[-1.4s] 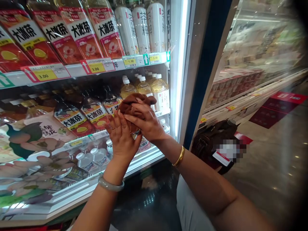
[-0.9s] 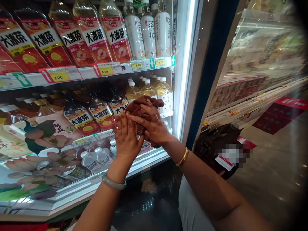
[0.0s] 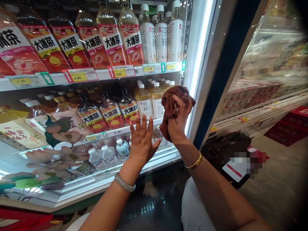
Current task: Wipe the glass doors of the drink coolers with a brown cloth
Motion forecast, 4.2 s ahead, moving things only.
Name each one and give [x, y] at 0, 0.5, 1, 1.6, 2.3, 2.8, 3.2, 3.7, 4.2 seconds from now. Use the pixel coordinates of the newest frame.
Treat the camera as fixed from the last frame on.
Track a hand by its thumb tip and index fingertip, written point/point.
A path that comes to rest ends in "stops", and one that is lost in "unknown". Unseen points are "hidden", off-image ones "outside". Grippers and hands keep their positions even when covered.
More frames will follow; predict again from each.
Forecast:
brown cloth: [175, 107] [150, 118] [149, 69] [135, 11] [159, 19] outside outside outside outside
left hand: [159, 137]/[151, 118] [135, 125]/[136, 119] [132, 99]/[118, 73] [129, 23]/outside [134, 32]/outside [102, 13]/outside outside [4, 0]/outside outside
right hand: [174, 109]/[174, 97] [143, 133]/[138, 122] [143, 89]/[137, 68] [127, 47]/[113, 15] [155, 36]/[144, 17] [115, 37]/[95, 1] [50, 11]/outside [9, 9]/outside outside

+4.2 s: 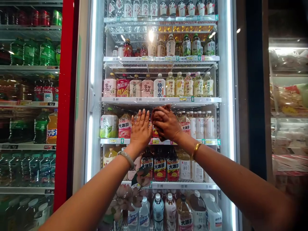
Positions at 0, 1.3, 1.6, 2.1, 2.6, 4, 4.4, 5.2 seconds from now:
brown cloth: [161, 120] [151, 120] [139, 123] [133, 128] [126, 127] [113, 126] [128, 124] [156, 128]
left hand: [151, 124]/[148, 112] [135, 128]/[134, 114] [131, 129]/[129, 115] [124, 129]/[122, 115] [118, 133]/[116, 119] [106, 137]/[104, 122] [121, 138]/[119, 123] [143, 134]/[142, 120]
right hand: [157, 127]/[154, 123] [146, 127]/[143, 123] [135, 132]/[132, 128] [130, 138]/[126, 134] [122, 137]/[118, 133] [107, 133]/[104, 129] [122, 132]/[119, 129] [152, 135]/[149, 132]

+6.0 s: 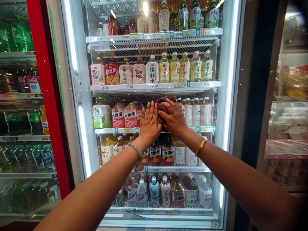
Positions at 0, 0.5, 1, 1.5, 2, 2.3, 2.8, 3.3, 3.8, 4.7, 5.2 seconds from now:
brown cloth: [166, 110] [175, 108] [188, 109] [198, 110] [206, 109] [215, 119] [214, 124] [212, 133] [209, 133] [207, 132] [198, 136]
left hand: [159, 121]/[157, 104] [167, 119]/[166, 103] [179, 118]/[179, 101] [188, 117]/[188, 101] [196, 117]/[198, 100] [193, 121]/[195, 104] [194, 127]/[194, 111] [194, 138]/[194, 122] [193, 139]/[192, 122] [185, 141]/[182, 122] [177, 140]/[175, 124]
right hand: [160, 118]/[157, 112] [170, 117]/[168, 112] [183, 118]/[181, 113] [194, 116]/[191, 111] [200, 113]/[198, 108] [208, 122]/[207, 116] [207, 127]/[206, 121] [205, 137]/[205, 131] [203, 140]/[201, 134] [197, 137]/[197, 131] [191, 141]/[189, 136]

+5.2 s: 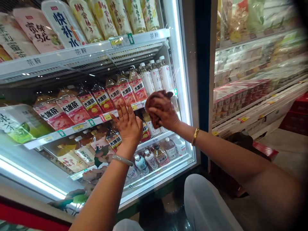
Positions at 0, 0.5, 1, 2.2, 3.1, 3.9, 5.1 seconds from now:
brown cloth: [157, 106] [150, 113] [142, 117] [118, 113] [92, 120] [63, 142] [71, 154]
left hand: [137, 118]/[128, 101] [133, 122]/[123, 106] [127, 126]/[115, 111] [104, 135]/[89, 122] [82, 144]/[66, 131] [66, 154]/[48, 143] [56, 166]/[34, 156]
right hand: [152, 113]/[148, 109] [146, 121]/[140, 116] [139, 125]/[133, 120] [115, 124]/[105, 119] [89, 133]/[77, 129] [61, 154]/[51, 154] [66, 166]/[55, 167]

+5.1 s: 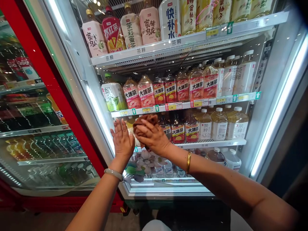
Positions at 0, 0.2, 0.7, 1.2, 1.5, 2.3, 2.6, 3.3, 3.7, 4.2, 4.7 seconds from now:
brown cloth: [145, 127] [149, 122] [181, 118] [209, 124] [216, 124] [230, 133] [237, 125] [254, 123] [247, 127] [273, 125] [266, 125]
left hand: [131, 133]/[122, 120] [140, 134]/[132, 121] [164, 133]/[158, 120] [181, 137]/[176, 125] [193, 137]/[191, 124] [211, 141]/[210, 126] [215, 141]/[211, 125] [233, 139]/[221, 121] [237, 139]/[223, 121] [231, 143]/[227, 126] [248, 154]/[247, 133]
right hand: [141, 136]/[135, 134] [147, 132]/[141, 129] [176, 128]/[169, 123] [198, 132]/[194, 126] [209, 133]/[205, 128] [222, 138]/[221, 134] [227, 134]/[227, 127] [248, 131]/[241, 123] [247, 135]/[240, 134] [257, 127]/[260, 120] [255, 129]/[257, 121]

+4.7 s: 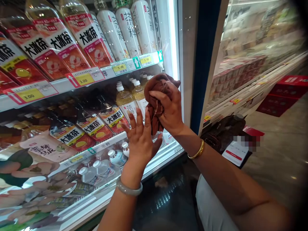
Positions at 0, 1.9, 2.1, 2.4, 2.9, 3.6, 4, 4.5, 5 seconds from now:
brown cloth: [160, 96] [139, 131] [150, 109] [121, 136] [91, 143] [67, 134] [58, 140] [57, 139] [71, 131]
left hand: [160, 132]/[147, 111] [126, 142]/[111, 127] [122, 146]/[106, 130] [110, 150]/[92, 134] [86, 160]/[57, 147] [58, 171]/[4, 167] [47, 173]/outside [45, 174]/outside [56, 169]/[16, 158]
right hand: [153, 104]/[151, 93] [139, 141]/[129, 145] [141, 123]/[136, 116] [120, 148]/[105, 153] [89, 158]/[71, 162] [65, 151]/[44, 147] [57, 158]/[35, 157] [61, 157]/[35, 157] [69, 151]/[50, 148]

